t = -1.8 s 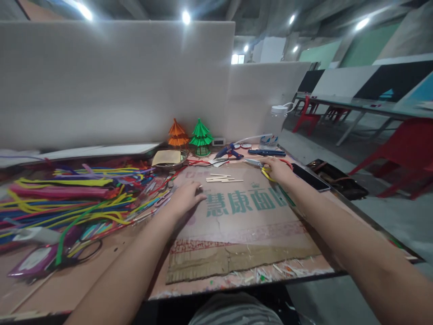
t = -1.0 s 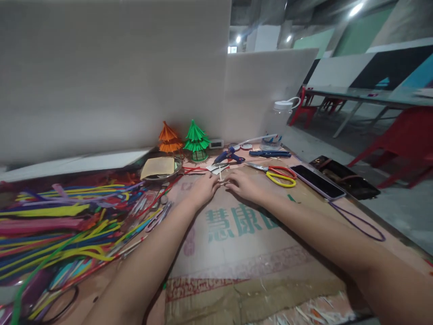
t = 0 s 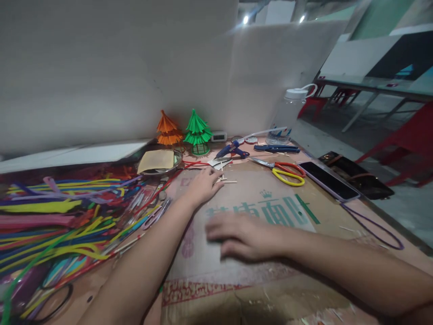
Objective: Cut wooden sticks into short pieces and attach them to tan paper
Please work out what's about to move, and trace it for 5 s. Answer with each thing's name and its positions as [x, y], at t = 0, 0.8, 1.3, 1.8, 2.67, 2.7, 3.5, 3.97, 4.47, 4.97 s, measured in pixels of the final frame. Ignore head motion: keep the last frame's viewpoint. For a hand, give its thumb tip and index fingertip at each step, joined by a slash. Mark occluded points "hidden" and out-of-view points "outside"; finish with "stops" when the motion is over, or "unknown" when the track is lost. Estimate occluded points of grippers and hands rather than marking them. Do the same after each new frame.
tan paper sheet: [156, 161] [156, 161] [156, 161] [159, 160] [158, 155] [158, 154] [238, 213] stops
pile of short wooden sticks: [223, 178] [220, 175] [204, 187] stops
left hand: [222, 183]/[223, 174] [223, 183]/[221, 174] [198, 173]/[202, 166] [166, 166]/[164, 159] [162, 158]/[162, 151] [160, 155]/[163, 147] [237, 235]/[238, 221] [236, 231]/[238, 223] [235, 228]/[238, 223] [233, 228]/[236, 222]
right hand: [220, 266]/[207, 249] [220, 222]/[219, 227] [221, 223]/[220, 229] [220, 222]/[221, 230] [221, 221]/[220, 229] [221, 219]/[220, 226] [241, 192]/[239, 192] stops

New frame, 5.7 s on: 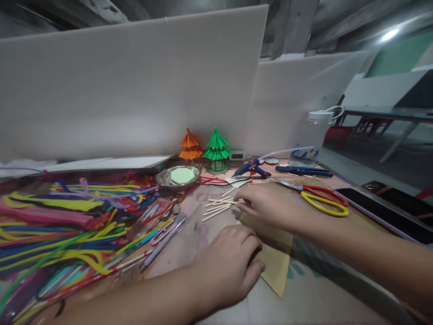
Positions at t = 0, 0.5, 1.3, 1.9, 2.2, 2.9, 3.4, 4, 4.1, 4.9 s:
tan paper sheet: [267, 251] [267, 253] [262, 241] stops
short wooden stick: hidden [218, 198] [265, 213] [265, 226] [264, 222] [266, 228] [264, 223] [264, 222] [265, 227] [260, 228]
left hand: [262, 266]/[261, 252] [260, 261]/[260, 253] [260, 266]/[260, 249] [255, 240]/[258, 248] [256, 241]/[257, 248] [256, 245]/[257, 255] stops

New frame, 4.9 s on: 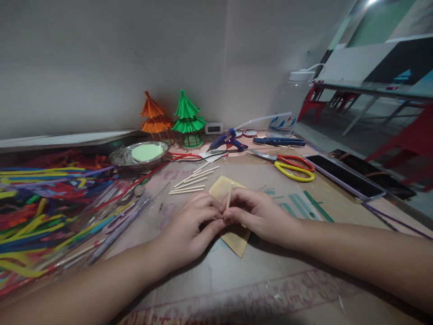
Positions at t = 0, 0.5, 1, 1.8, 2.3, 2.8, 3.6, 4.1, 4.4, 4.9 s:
tan paper sheet: [231, 215] [232, 214] [232, 220] [233, 221] [233, 222] stops
short wooden stick: [228, 201] [250, 193] [240, 198] [236, 209] [237, 226] [240, 215] [235, 216] [236, 192] [233, 194] [239, 188]
left hand: [226, 220]/[227, 230] [228, 228]/[229, 216] [227, 239]/[230, 209] [229, 241]/[229, 214] [228, 242]/[230, 213] [230, 243]/[230, 216] [230, 244]/[231, 215] [221, 213]/[224, 217] [222, 214]/[227, 215] [216, 215]/[225, 219]
right hand: [223, 212]/[227, 217] [234, 196]/[233, 203] [225, 210]/[232, 222] [224, 225]/[230, 237] [224, 228]/[232, 241] [224, 225]/[233, 238] [222, 228]/[231, 241] [230, 195]/[233, 196] [229, 194]/[229, 199] [233, 186]/[235, 188]

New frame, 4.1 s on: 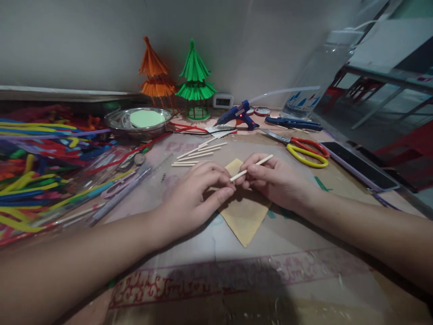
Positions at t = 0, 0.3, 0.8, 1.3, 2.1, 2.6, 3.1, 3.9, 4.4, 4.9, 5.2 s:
tan paper sheet: [243, 201] [243, 201] [244, 202] [244, 213] stops
short wooden stick: [252, 168] [248, 169] [255, 163] [252, 165] [245, 163] [248, 164] [247, 159] [245, 167] [249, 165] [248, 160] [249, 159]
left hand: [231, 189]/[233, 193] [232, 190]/[237, 192] [225, 190]/[234, 195] [235, 217]/[240, 201] stops
right hand: [246, 170]/[247, 173] [245, 168]/[242, 175] [249, 161]/[249, 164] [242, 170]/[246, 172] [237, 166]/[238, 171] [239, 168]/[239, 174] stops

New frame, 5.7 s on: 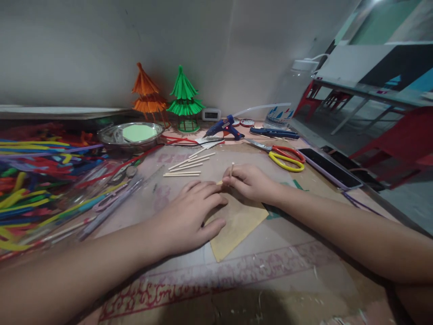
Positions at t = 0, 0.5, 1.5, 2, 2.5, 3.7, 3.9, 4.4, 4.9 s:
short wooden stick: [230, 173] [233, 172] [232, 178] [232, 178] [248, 149] [258, 151] stops
short wooden stick: hidden hidden hidden hidden hidden hidden hidden [243, 161] [238, 173]
left hand: [225, 221]/[228, 206] [225, 221]/[228, 206] [215, 192]/[220, 198] [221, 197]/[219, 204] [220, 208]/[223, 210] [224, 216]/[231, 203] [223, 215]/[230, 204] [220, 214]/[232, 203] [220, 201]/[226, 200]
right hand: [224, 178]/[227, 186] [224, 177]/[227, 185] [227, 179]/[227, 182] [226, 181]/[227, 185] [244, 155]/[252, 160] [189, 171]/[191, 176] [193, 160]/[195, 163] [239, 158]/[240, 167] [229, 176]/[231, 181]

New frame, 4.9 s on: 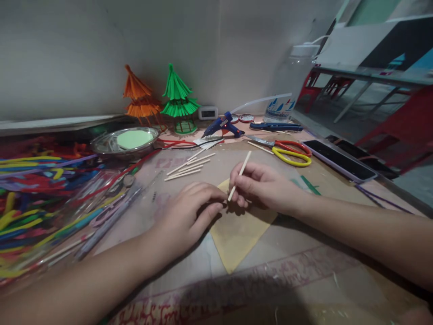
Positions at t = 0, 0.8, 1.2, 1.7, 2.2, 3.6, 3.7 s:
short wooden stick: [239, 176] [238, 193] [236, 196] [232, 187] [233, 187] [236, 184] [243, 180]
left hand: [223, 207]/[229, 206] [225, 209]/[223, 215] [228, 214]/[224, 218] [225, 209]/[226, 216] [225, 208]/[226, 214] [226, 225]/[226, 202] [227, 224]/[226, 202]
right hand: [230, 180]/[233, 185] [229, 199]/[231, 206] [225, 204]/[225, 211] [228, 184]/[229, 193] [230, 186]/[228, 190] [232, 189]/[240, 190] [234, 188]/[243, 190]

